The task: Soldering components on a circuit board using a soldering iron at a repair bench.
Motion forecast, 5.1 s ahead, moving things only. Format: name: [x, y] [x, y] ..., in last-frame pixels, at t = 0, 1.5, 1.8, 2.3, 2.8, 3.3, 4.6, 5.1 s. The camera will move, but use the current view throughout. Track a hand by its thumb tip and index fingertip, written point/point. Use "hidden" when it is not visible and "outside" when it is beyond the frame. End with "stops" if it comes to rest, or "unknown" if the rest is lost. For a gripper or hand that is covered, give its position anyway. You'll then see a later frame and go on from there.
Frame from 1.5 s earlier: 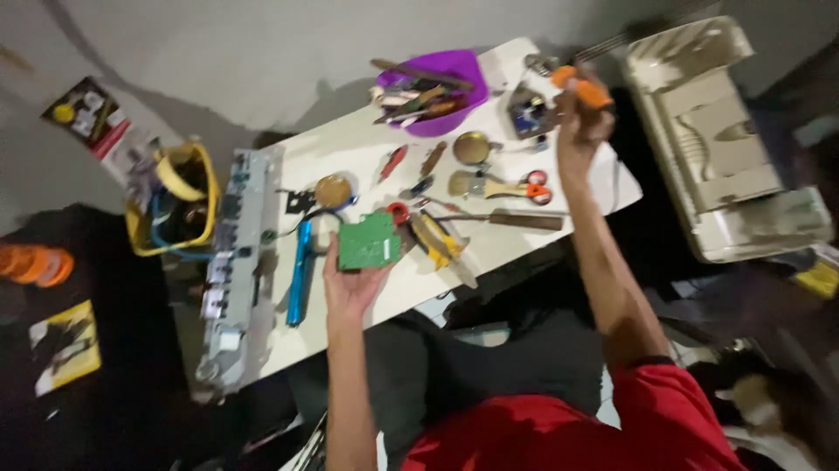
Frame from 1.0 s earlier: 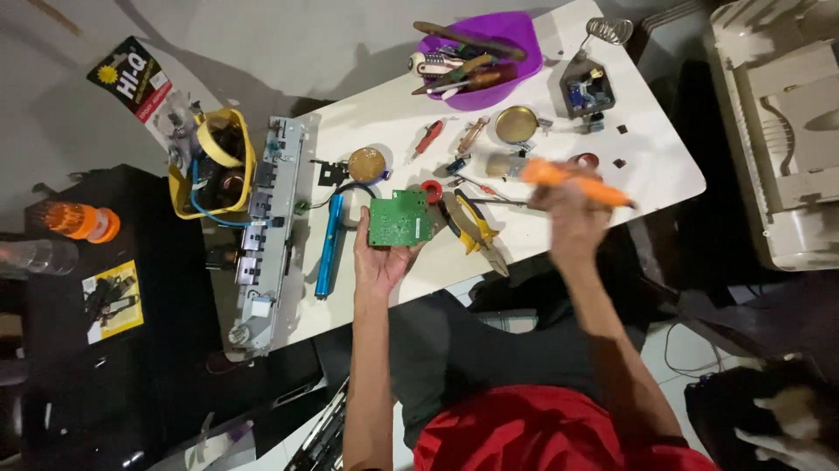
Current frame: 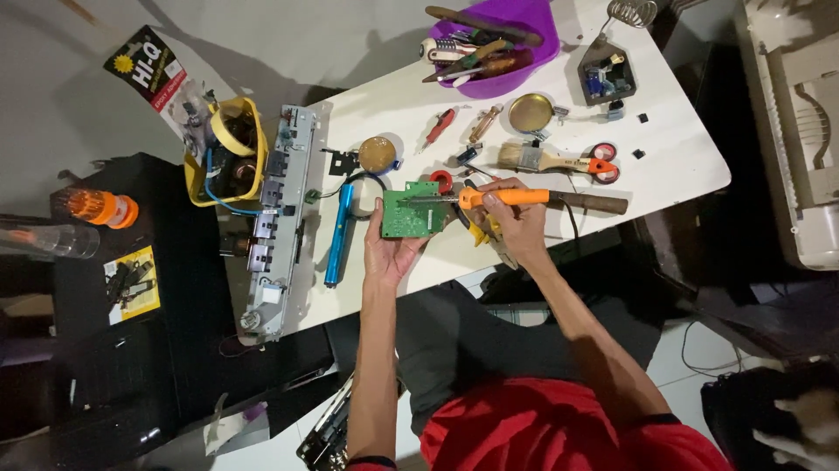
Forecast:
orange soldering iron: [482, 198] [479, 196] [480, 197] [477, 197] [478, 196] [461, 240] [429, 263] [430, 264]
right hand: [474, 196]/[474, 195] [475, 194]/[473, 192] [485, 195]/[482, 192] [475, 196]/[474, 188] [467, 197]/[469, 193] [458, 245]/[458, 237] [427, 272]/[426, 273] [431, 275]/[431, 275]

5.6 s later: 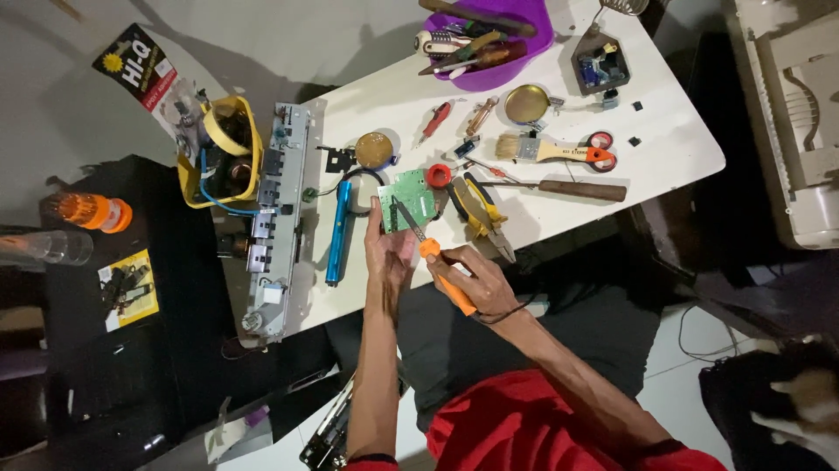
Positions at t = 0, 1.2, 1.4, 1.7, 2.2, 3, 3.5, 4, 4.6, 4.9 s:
left hand: [376, 192]/[392, 192] [378, 197]/[395, 194] [379, 195]/[395, 193] [380, 191]/[396, 190] [378, 201]/[393, 202] [379, 196]/[397, 191] [376, 200]/[393, 194] [378, 199]/[397, 192] [362, 192]/[411, 195] [370, 196]/[403, 192]
right hand: [441, 258]/[438, 261] [438, 270]/[432, 268] [433, 270]/[429, 260] [433, 265]/[430, 252] [441, 256]/[447, 242] [440, 264]/[434, 265] [444, 266]/[435, 255] [440, 262]/[433, 252] [430, 271]/[425, 261] [432, 268]/[430, 266]

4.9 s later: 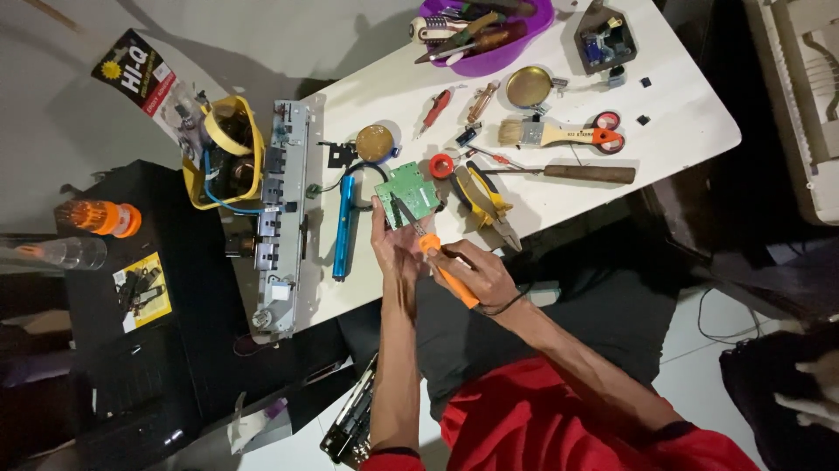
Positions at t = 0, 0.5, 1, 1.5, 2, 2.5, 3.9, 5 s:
orange soldering iron: [437, 253] [438, 252] [438, 252] [440, 253] [440, 251] [438, 251] [467, 236] [457, 241]
right hand: [436, 260]/[434, 258] [443, 254]/[440, 261] [441, 259]/[443, 263] [441, 259]/[442, 260] [438, 261]/[436, 257] [435, 265]/[433, 258] [454, 259]/[453, 246] [449, 245]/[452, 227]

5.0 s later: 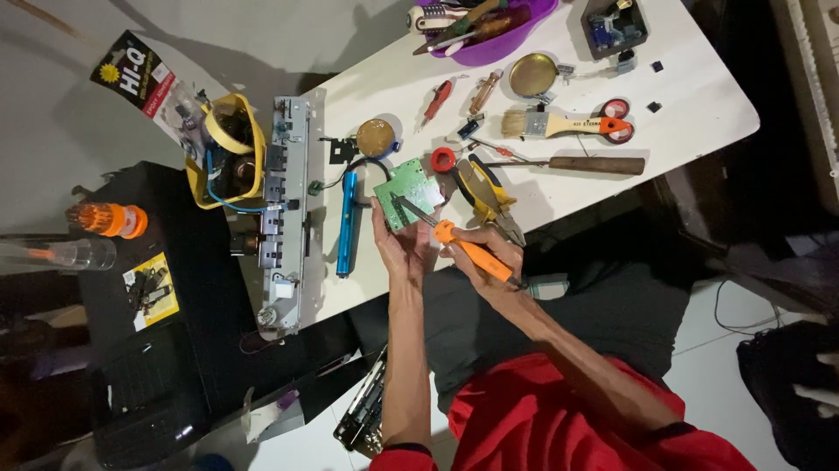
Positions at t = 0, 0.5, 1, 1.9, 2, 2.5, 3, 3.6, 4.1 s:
orange soldering iron: [456, 238] [453, 243] [460, 235] [452, 247] [451, 245] [455, 237] [454, 244] [446, 252] [493, 222]
right hand: [448, 242]/[450, 224] [453, 249]/[450, 231] [443, 241]/[448, 223] [446, 249]/[452, 240] [444, 254]/[446, 241] [445, 241]/[449, 223] [446, 248]/[448, 235] [450, 261]/[442, 254] [479, 227]/[491, 211]

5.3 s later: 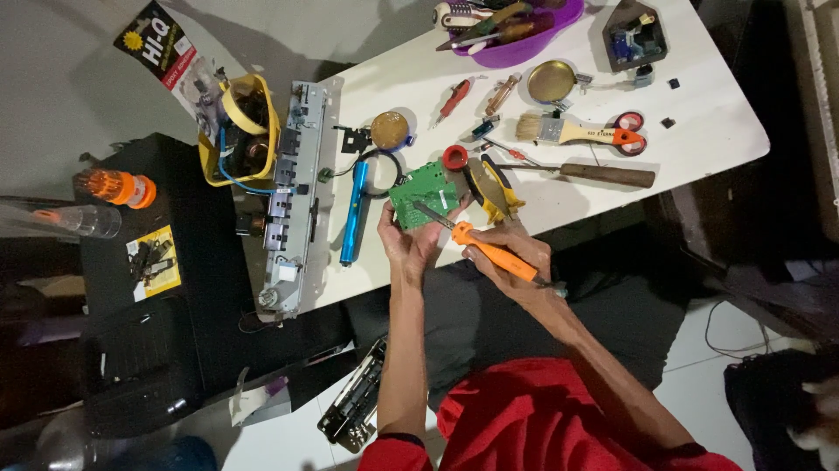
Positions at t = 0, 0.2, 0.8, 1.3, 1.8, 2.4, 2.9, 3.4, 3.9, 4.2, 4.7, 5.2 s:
green circuit board: [423, 196] [424, 197] [424, 199] [440, 203] [453, 211] [449, 227] [439, 229] [411, 246] [412, 216] stops
orange soldering iron: [473, 239] [472, 239] [489, 189] [478, 179] [484, 182] [475, 196] [462, 205] [433, 221] [478, 215] [482, 243] [470, 257] [470, 258]
left hand: [401, 191]/[412, 178] [407, 188]/[419, 177] [399, 206]/[407, 196] [426, 206]/[432, 202] [457, 229]/[447, 216] [454, 251]/[445, 227] [434, 245]/[431, 234] [395, 260]/[402, 259] [387, 213]/[407, 211] [386, 208]/[408, 207] [388, 215]/[404, 212] [387, 217]/[401, 212]
right hand: [469, 244]/[473, 231] [466, 245]/[470, 231] [461, 204]/[475, 180] [444, 223]/[453, 176] [464, 251]/[485, 195] [459, 258]/[506, 205] [446, 266]/[448, 209] [434, 255]/[418, 215] [475, 228]/[474, 195] [478, 245]/[475, 217] [464, 265]/[462, 244] [466, 267]/[463, 248]

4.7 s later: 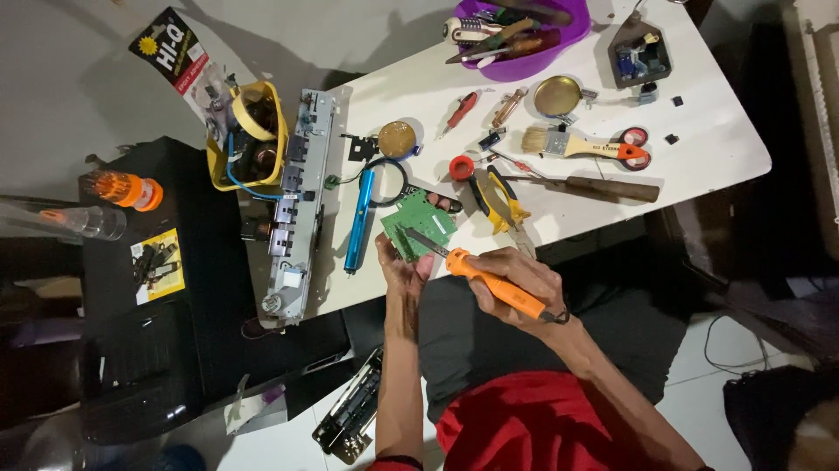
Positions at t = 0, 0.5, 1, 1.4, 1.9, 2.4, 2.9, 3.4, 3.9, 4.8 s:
orange soldering iron: [476, 271] [476, 271] [476, 271] [477, 267] [480, 263] [492, 251] [484, 260] [485, 256] [484, 261] [474, 263]
left hand: [393, 226]/[408, 223] [392, 228]/[405, 223] [394, 230]/[408, 224] [391, 229]/[407, 226] [395, 225]/[410, 226] [399, 224]/[414, 222] [391, 231]/[411, 228] [390, 233]/[409, 232] [395, 231]/[413, 223] [392, 203]/[414, 194]
right hand: [470, 278]/[468, 258] [471, 281]/[469, 261] [472, 277]/[469, 258] [470, 268]/[471, 251] [460, 257]/[490, 230] [484, 255]/[485, 236] [474, 260]/[475, 243] [469, 254]/[476, 254] [482, 256]/[478, 244] [470, 269]/[469, 254]

